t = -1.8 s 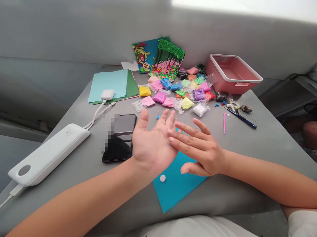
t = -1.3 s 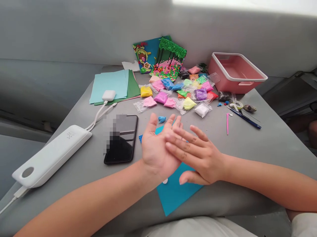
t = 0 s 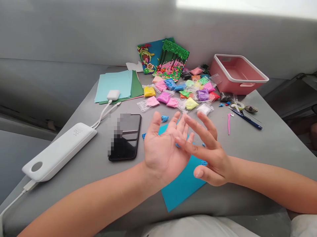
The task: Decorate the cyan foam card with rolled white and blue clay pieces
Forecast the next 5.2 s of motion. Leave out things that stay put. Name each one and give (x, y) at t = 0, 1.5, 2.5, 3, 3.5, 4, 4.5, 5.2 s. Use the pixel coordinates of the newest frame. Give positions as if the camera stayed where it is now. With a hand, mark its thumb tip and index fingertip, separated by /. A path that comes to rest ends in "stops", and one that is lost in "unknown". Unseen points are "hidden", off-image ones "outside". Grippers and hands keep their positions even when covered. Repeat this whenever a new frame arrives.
left hand: (159, 112)/(182, 110) (164, 111)/(194, 111) (189, 116)/(202, 122) (195, 148)/(197, 129) (194, 145)/(194, 130) (194, 144)/(193, 128) stops
right hand: (193, 181)/(174, 145) (193, 171)/(176, 147) (200, 146)/(198, 147) (200, 150)/(196, 148) (197, 148)/(192, 145) (193, 147)/(189, 141) (193, 150)/(189, 143) (194, 147)/(190, 147)

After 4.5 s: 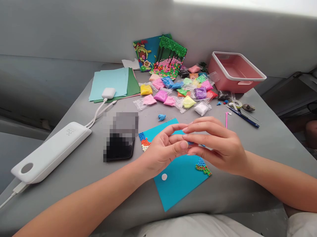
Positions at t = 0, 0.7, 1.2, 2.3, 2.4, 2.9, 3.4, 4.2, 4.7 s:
right hand: (189, 149)/(185, 142) (190, 146)/(187, 146) (189, 147)/(186, 145) (192, 149)/(188, 145) (191, 148)/(191, 146) (194, 143)/(190, 141) (194, 144)/(188, 143) (192, 145)/(185, 142) (191, 146)/(184, 143)

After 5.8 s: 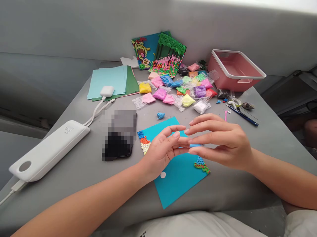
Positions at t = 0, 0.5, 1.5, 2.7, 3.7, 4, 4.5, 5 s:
small rolled blue clay piece: (194, 146) (191, 140) (195, 125) stops
small rolled blue clay piece: (203, 143) (203, 143) (203, 143) hidden (198, 125) (196, 131) (195, 142) (194, 146)
left hand: (183, 131)/(185, 130) (189, 137)/(183, 126) (174, 126)/(173, 124) (174, 127)/(171, 124) (179, 130)/(178, 128) (179, 130)/(180, 129) (186, 134)/(183, 132) (190, 147)/(188, 136)
right hand: (191, 148)/(188, 145) (186, 147)/(185, 140) (200, 122)/(199, 124) (201, 122)/(197, 119) (197, 126)/(193, 129) (194, 136)/(189, 132) (191, 145)/(188, 143) (189, 151)/(187, 148)

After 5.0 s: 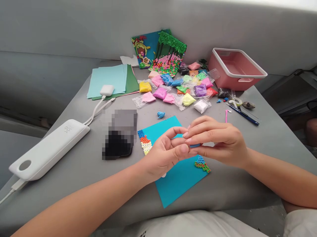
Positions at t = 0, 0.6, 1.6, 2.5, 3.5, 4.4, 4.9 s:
small rolled blue clay piece: (195, 145) (197, 151) (195, 151) (208, 112) (200, 128) stops
left hand: (190, 146)/(188, 136) (188, 139)/(189, 135) (191, 150)/(190, 138) (178, 128)/(186, 127) (173, 125)/(181, 119) (176, 118)/(171, 115) (164, 114)/(165, 113)
right hand: (190, 150)/(187, 147) (193, 157)/(191, 152) (192, 154)/(187, 152) (202, 117)/(200, 112) (198, 128)/(195, 126) (203, 113)/(212, 112) (188, 115)/(184, 111)

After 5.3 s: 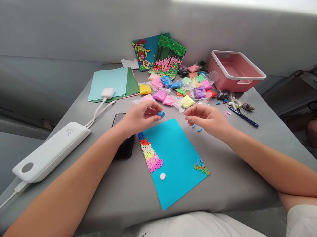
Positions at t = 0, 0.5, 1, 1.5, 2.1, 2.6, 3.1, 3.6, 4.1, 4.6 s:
blue clay lump: (161, 114) (183, 134) (183, 131) (184, 133) (163, 123) (155, 119) (154, 115) (154, 115) (154, 115) hidden
small blue clay bit: hidden hidden hidden hidden (209, 106) (194, 115) (197, 115) (199, 116) (193, 124) (196, 135)
left hand: (164, 117)/(163, 112) (187, 134)/(188, 131) (187, 130)/(182, 123) (189, 133)/(184, 123) (181, 124)/(180, 124) (157, 119)/(160, 119) (158, 114)/(161, 111) (176, 115)/(180, 119) (173, 113)/(181, 114) (175, 118)/(175, 111)
right hand: (185, 119)/(184, 115) (185, 137)/(179, 134) (190, 132)/(185, 134) (187, 136)/(183, 133) (207, 110)/(198, 104) (194, 118)/(194, 114) (195, 120)/(194, 121) (198, 115)/(192, 119) (191, 128)/(190, 126) (191, 139)/(191, 136)

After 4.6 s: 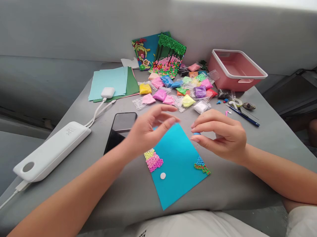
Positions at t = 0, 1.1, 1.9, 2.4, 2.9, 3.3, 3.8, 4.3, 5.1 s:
blue clay lump: hidden (181, 134) hidden hidden hidden hidden hidden (149, 115) (149, 115)
small blue clay bit: (196, 134) (184, 132) (197, 112) (197, 115) (196, 122) (195, 127) (193, 134) (194, 121) (193, 142)
left hand: (175, 118)/(175, 110) (185, 132)/(185, 126) (154, 114)/(157, 116) (156, 113)/(157, 111) (172, 115)/(175, 115) (174, 115)/(175, 117) (171, 121)/(172, 123) (174, 124)/(174, 125) (179, 134)/(183, 133)
right hand: (191, 139)/(191, 136) (186, 137)/(186, 136) (197, 113)/(200, 110) (196, 117)/(192, 117) (190, 123)/(189, 118) (191, 117)/(187, 120) (190, 139)/(191, 133) (193, 121)/(188, 123) (189, 145)/(187, 143)

